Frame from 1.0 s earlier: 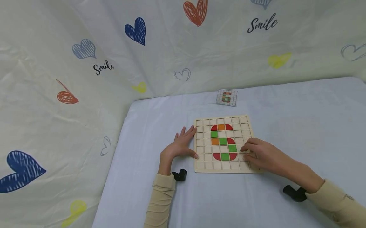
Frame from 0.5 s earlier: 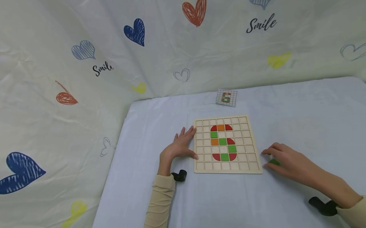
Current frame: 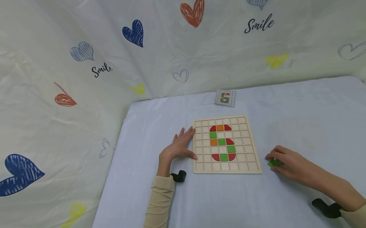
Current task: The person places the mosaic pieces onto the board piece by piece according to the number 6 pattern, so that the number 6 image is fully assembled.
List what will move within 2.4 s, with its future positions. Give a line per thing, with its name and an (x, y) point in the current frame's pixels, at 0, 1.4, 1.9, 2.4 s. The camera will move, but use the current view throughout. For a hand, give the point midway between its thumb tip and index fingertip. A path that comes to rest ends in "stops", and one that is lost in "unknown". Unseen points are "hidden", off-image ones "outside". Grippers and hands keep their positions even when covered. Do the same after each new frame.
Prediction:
green square mosaic tile: (274, 163) (252, 153) (232, 149) (221, 149)
right hand: (275, 166) (257, 155) (238, 151) (226, 151)

